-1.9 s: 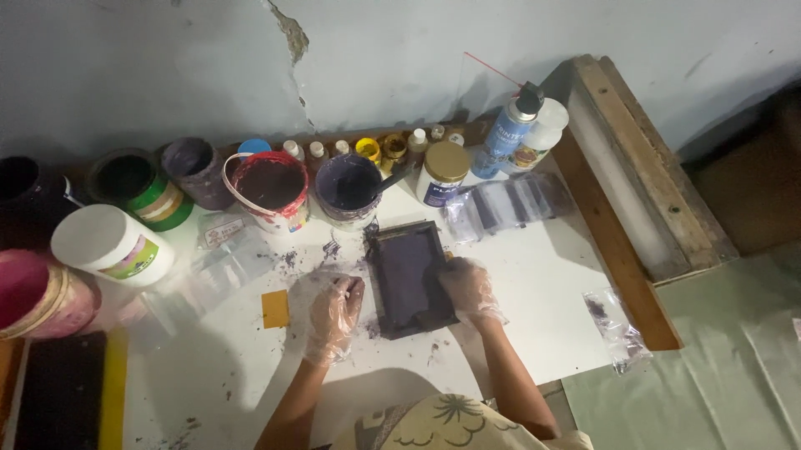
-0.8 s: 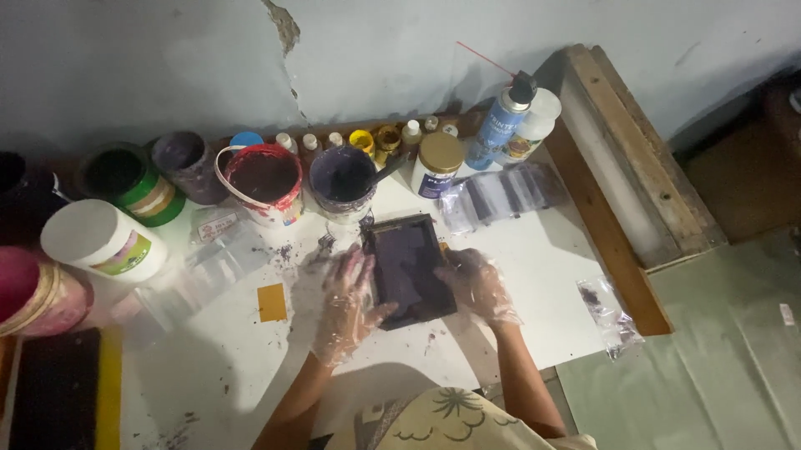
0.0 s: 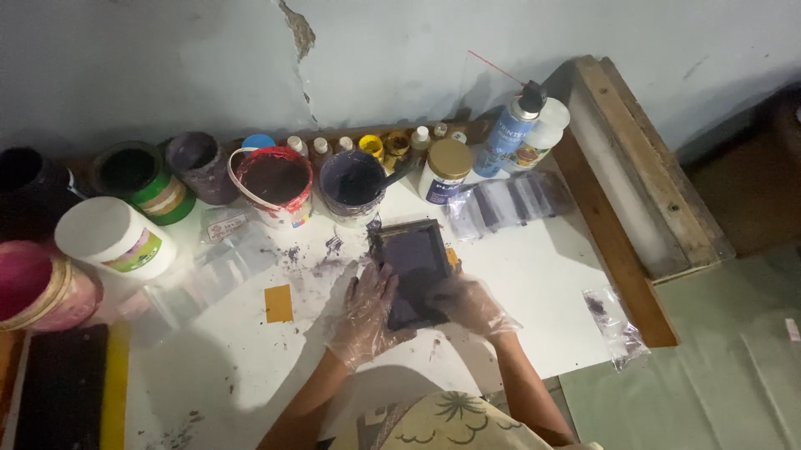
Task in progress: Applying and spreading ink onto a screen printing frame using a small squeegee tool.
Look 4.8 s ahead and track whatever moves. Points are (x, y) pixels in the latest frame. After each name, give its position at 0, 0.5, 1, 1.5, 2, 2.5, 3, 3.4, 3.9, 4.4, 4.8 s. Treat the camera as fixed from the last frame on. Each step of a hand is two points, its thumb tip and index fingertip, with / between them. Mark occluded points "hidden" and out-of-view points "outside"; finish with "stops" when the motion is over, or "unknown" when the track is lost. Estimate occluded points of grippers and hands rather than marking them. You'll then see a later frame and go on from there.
small dark ink-stained spreading pad: (444, 291) (435, 252) (450, 292) (441, 288) (432, 288) (428, 272) (428, 257) (426, 259) (431, 256) (431, 262) (440, 293)
right hand: (428, 298)/(423, 293) (428, 256)/(424, 249) (443, 297)/(440, 293) (421, 279)/(429, 282) (408, 288)/(415, 290) (408, 277)/(416, 279) (413, 261)/(420, 262) (413, 270)/(417, 266) (416, 259)/(419, 260) (425, 271)/(420, 267) (435, 292)/(428, 286)

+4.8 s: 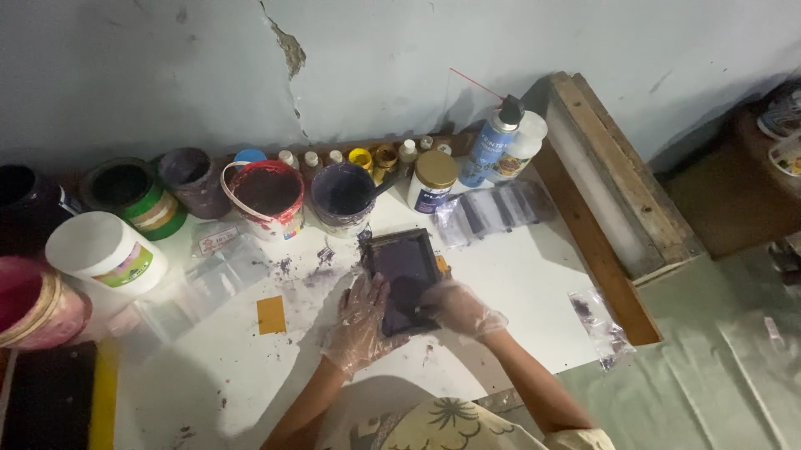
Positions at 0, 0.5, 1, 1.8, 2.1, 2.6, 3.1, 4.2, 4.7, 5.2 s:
small dark ink-stained spreading pad: (431, 300) (414, 276) (411, 260) (428, 292) (412, 259) (426, 249) (418, 267) (420, 269) (438, 302) (429, 252)
right hand: (425, 299)/(419, 293) (397, 278)/(404, 274) (395, 275)/(404, 274) (417, 299)/(414, 288) (396, 274)/(398, 263) (408, 255)/(410, 248) (413, 271)/(411, 267) (412, 272)/(413, 268) (428, 313)/(424, 309) (407, 254)/(416, 246)

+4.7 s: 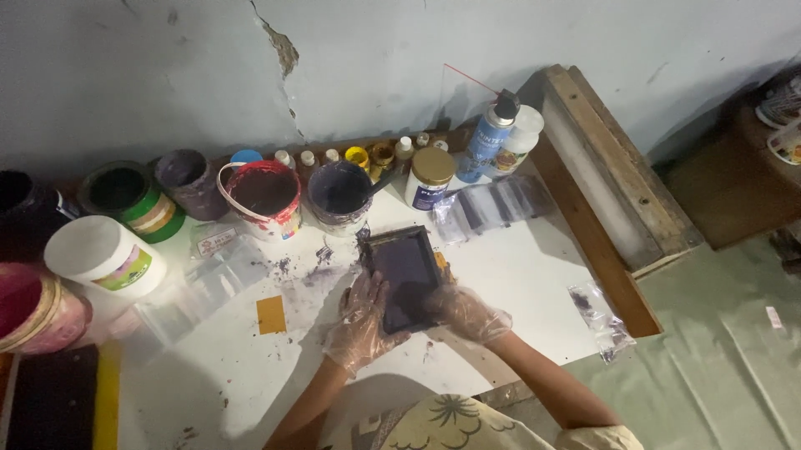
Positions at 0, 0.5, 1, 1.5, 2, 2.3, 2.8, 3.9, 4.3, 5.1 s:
small dark ink-stained spreading pad: (437, 299) (427, 249) (441, 298) (422, 261) (427, 293) (424, 282) (414, 249) (425, 252) (424, 280) (425, 258)
right hand: (427, 310)/(423, 306) (405, 252)/(414, 244) (432, 309)/(435, 314) (408, 270)/(409, 265) (424, 302)/(416, 296) (420, 291)/(415, 291) (410, 257)/(412, 261) (410, 253)/(407, 252) (420, 291)/(410, 280) (431, 268)/(425, 266)

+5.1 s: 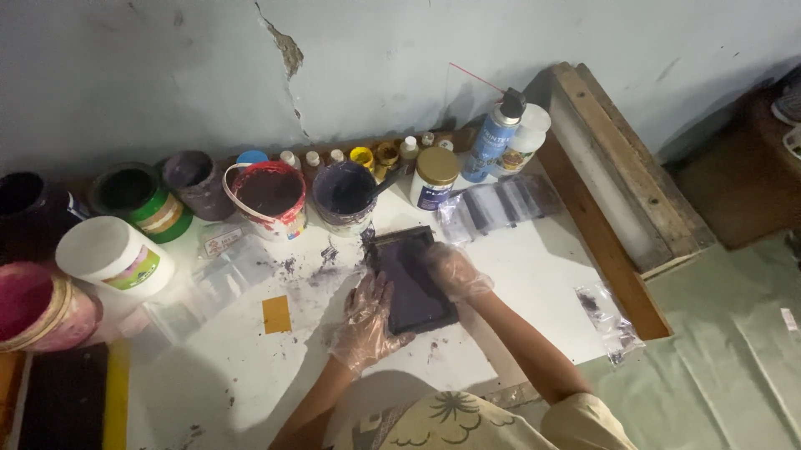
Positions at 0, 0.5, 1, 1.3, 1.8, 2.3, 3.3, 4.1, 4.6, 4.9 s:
small dark ink-stained spreading pad: (431, 257) (449, 286) (448, 284) (441, 297) (433, 279) (434, 252) (447, 280) (451, 307) (465, 273) (458, 275)
left hand: (412, 336)/(387, 286) (413, 337)/(387, 287) (414, 336)/(388, 287) (415, 337)/(389, 286) (413, 337)/(388, 286) (415, 337)/(389, 285) (413, 337)/(387, 288) (419, 339)/(389, 279) (345, 288)/(337, 266) (350, 298)/(344, 283)
right hand: (436, 268)/(430, 266) (442, 305)/(443, 308) (431, 294)/(432, 303) (430, 302)/(427, 310) (415, 290)/(414, 298) (411, 260)/(411, 269) (435, 290)/(438, 300) (433, 318)/(440, 328) (453, 279)/(454, 275) (444, 278)/(450, 280)

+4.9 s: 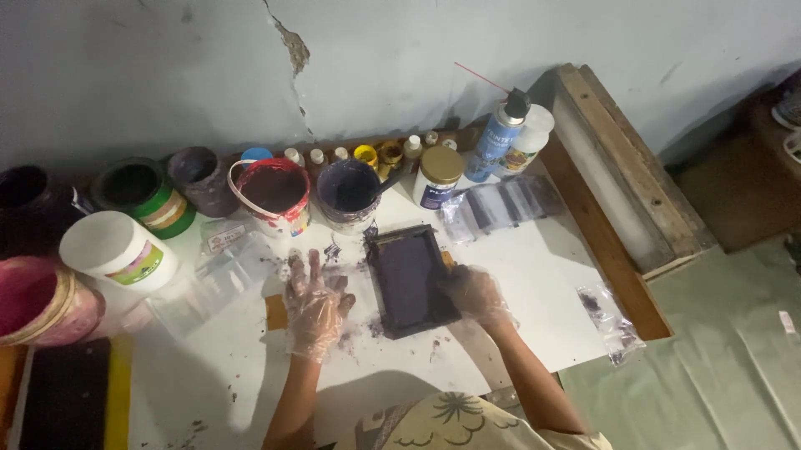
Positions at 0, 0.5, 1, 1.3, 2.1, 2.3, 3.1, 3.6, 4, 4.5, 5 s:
small ink-covered screen printing frame: (413, 281) (414, 278) (416, 277) (421, 274) (455, 266) (421, 272) (373, 288) stops
small dark ink-stained spreading pad: (457, 274) (456, 273) (458, 272) (465, 270) (504, 274) (467, 273) (418, 286) (417, 284) (417, 283) (420, 276) (411, 306)
left hand: (349, 295)/(343, 279) (356, 296)/(349, 279) (356, 296)/(348, 279) (356, 296)/(348, 279) (355, 293)/(346, 277) (352, 289)/(346, 281) (346, 294)/(334, 298) (348, 296)/(337, 295) (347, 297)/(331, 289) (352, 294)/(319, 263) (376, 321)/(335, 273)
right hand: (443, 276)/(449, 278) (447, 271)/(450, 286) (450, 274)/(448, 282) (456, 276)/(460, 285) (485, 272)/(492, 280) (451, 279)/(455, 284) (401, 293)/(410, 290) (400, 285)/(412, 287) (402, 289)/(411, 290) (398, 294)/(411, 287) (401, 322)/(401, 313)

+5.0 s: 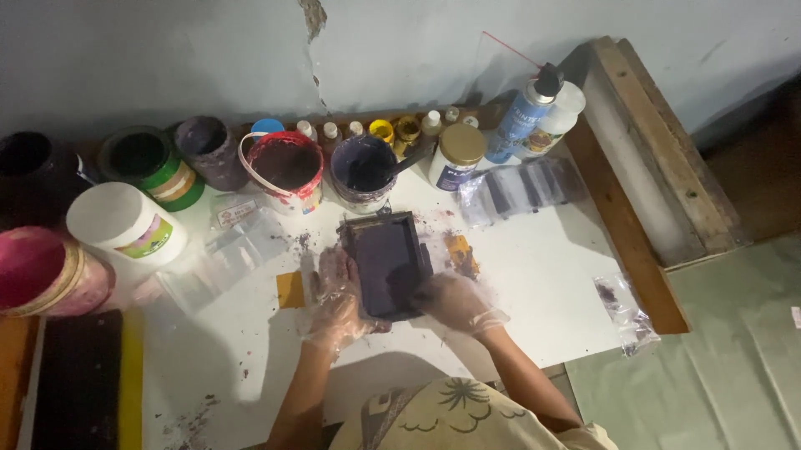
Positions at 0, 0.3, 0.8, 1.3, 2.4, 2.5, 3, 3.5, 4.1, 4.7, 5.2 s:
small dark ink-stained spreading pad: (425, 291) (422, 296) (400, 297) (409, 258) (409, 252) (405, 258) (394, 251) (391, 249) (389, 248) (402, 279) (414, 245)
left hand: (391, 307)/(349, 255) (394, 333)/(352, 258) (379, 324)/(351, 263) (385, 327)/(352, 256) (385, 325)/(354, 256) (384, 325)/(353, 257) (377, 328)/(353, 256) (383, 325)/(351, 259) (383, 331)/(350, 260) stops
right hand: (415, 307)/(415, 298) (409, 305)/(414, 296) (381, 312)/(391, 306) (388, 270)/(396, 265) (397, 261)/(403, 261) (392, 260)/(395, 261) (379, 259)/(389, 265) (379, 258)/(386, 262) (379, 256)/(383, 260) (395, 289)/(393, 282) (402, 257)/(405, 249)

